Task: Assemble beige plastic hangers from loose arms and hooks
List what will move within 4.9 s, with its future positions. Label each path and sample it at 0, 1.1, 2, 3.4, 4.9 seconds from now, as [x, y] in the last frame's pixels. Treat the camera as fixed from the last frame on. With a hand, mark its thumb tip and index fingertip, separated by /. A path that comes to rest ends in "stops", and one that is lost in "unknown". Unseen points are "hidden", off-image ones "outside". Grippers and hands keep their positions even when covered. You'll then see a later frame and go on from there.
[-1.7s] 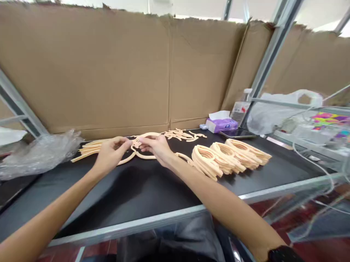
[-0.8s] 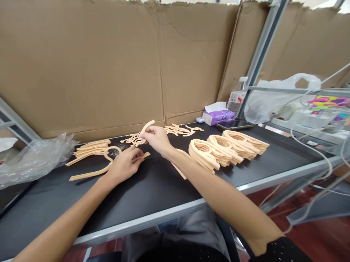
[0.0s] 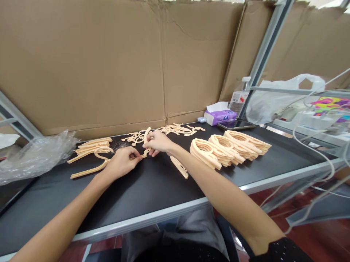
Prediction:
beige notched hanger arm: [147, 137] [148, 141] [149, 141] [147, 141] [151, 146]
left hand: [141, 157]/[141, 159] [143, 157]/[140, 159] [142, 157]/[141, 160] [142, 156]/[138, 159] [138, 153]/[140, 151]
right hand: [143, 147]/[146, 144] [145, 151]/[148, 148] [146, 151]/[149, 151] [144, 150]/[148, 150] [157, 133]/[157, 136]

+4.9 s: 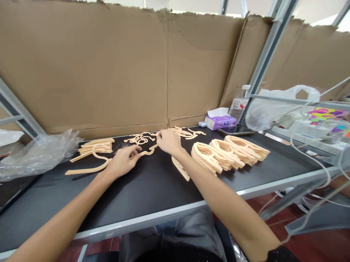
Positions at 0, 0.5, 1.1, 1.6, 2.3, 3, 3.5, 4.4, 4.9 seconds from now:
beige plastic hanger body with hook: [109, 161] [110, 167] [112, 167] [120, 165] [128, 160] [125, 162] [127, 159] [132, 156] [129, 158]
beige notched hanger arm: [154, 148] [158, 150] [162, 150] [162, 149] [163, 146] [163, 144] [163, 141] stops
beige notched hanger arm: hidden hidden hidden [182, 131] [134, 134] [111, 137] [115, 133] [111, 135] [103, 134]
left hand: [141, 154]/[143, 152] [146, 157]/[150, 155] [143, 161]/[147, 161] [130, 162]/[135, 160] [135, 143]/[137, 140] [120, 142]/[120, 138] [118, 136]/[120, 138] [128, 139]/[124, 147] [118, 136]/[117, 142]
right hand: [160, 136]/[159, 138] [189, 137]/[185, 134] [189, 139]/[186, 134] [184, 132]/[184, 133] [135, 126]/[137, 128] [120, 162]/[121, 161] [122, 155]/[124, 156] [131, 139]/[128, 142] [121, 162]/[123, 162]

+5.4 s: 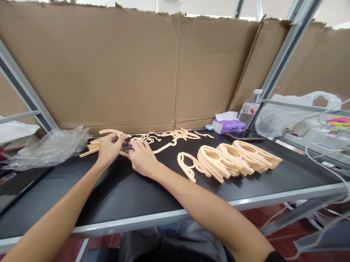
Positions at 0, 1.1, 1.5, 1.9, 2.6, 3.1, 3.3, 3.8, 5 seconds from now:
beige plastic hanger body with hook: [137, 154] [145, 137] [155, 135] [160, 134] [159, 135] [159, 134] [158, 134] [158, 134] [158, 130]
beige notched hanger arm: [173, 142] [181, 146] [184, 139] [187, 137] [185, 134] [184, 130] [184, 129] [183, 126] [186, 120]
beige notched hanger arm: [113, 132] [114, 135] [115, 135] [118, 139] [120, 142] stops
right hand: [131, 155]/[130, 152] [129, 143]/[132, 152] [142, 139]/[140, 142] [143, 139]/[145, 141] [146, 142]/[147, 140] [146, 140]/[148, 138] stops

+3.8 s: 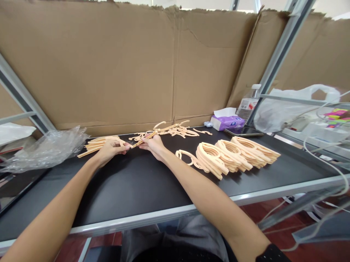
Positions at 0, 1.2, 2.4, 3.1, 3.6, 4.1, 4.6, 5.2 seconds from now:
beige plastic hanger body with hook: [155, 132] [155, 129] [163, 130] [160, 128] [155, 124] [148, 121] [144, 123] [138, 122]
beige notched hanger arm: [181, 124] [184, 118] hidden hidden hidden hidden [180, 125] [176, 130]
beige notched hanger arm: [118, 140] [117, 142] [120, 140] [122, 141] [117, 141] [97, 140] [89, 134] [87, 133]
left hand: [131, 149]/[129, 149] [133, 148]/[130, 151] [135, 144]/[132, 148] [136, 141]/[138, 141] [134, 137]/[138, 138] [126, 134]/[128, 135] [119, 132]/[122, 132] [114, 132]/[117, 132]
right hand: [143, 139]/[145, 136] [143, 138]/[144, 135] [147, 136]/[150, 134] [142, 131]/[145, 131] [138, 130]/[140, 132] [152, 124]/[149, 128] [164, 126]/[165, 127] [159, 125]/[158, 126]

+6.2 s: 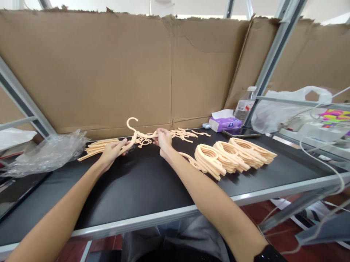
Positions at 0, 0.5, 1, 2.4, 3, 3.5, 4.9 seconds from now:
beige plastic hanger body with hook: [136, 134] [135, 138] [139, 151] [141, 158] [139, 154] stops
left hand: [128, 140]/[130, 144] [134, 155]/[129, 147] [126, 156]/[128, 154] [135, 167]/[140, 150] [130, 153]/[133, 151] [131, 152]/[134, 152] [133, 152]/[135, 152]
right hand: [158, 130]/[156, 130] [157, 132]/[155, 132] [153, 132]/[153, 138] [143, 140]/[144, 146] [146, 148]/[145, 148] stops

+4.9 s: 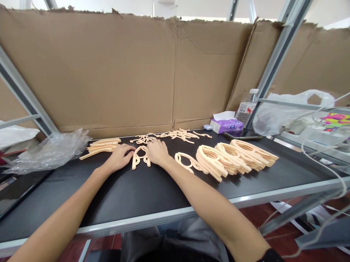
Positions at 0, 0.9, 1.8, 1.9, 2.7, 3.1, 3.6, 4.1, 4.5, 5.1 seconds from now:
beige plastic hanger body with hook: [141, 154] [136, 165] [185, 160] [185, 160] [190, 166] stops
folded beige plastic hanger: [187, 162] [187, 162] [187, 162] [187, 162] [189, 170] [189, 170] [192, 168] stops
right hand: [148, 148]/[148, 148] [129, 174]/[134, 161] [177, 165]/[174, 151] [177, 166]/[174, 151] [176, 165]/[180, 156] [175, 165]/[181, 156] [181, 128]/[190, 127] [182, 137]/[191, 134] [175, 132]/[184, 129] [170, 139]/[174, 136]

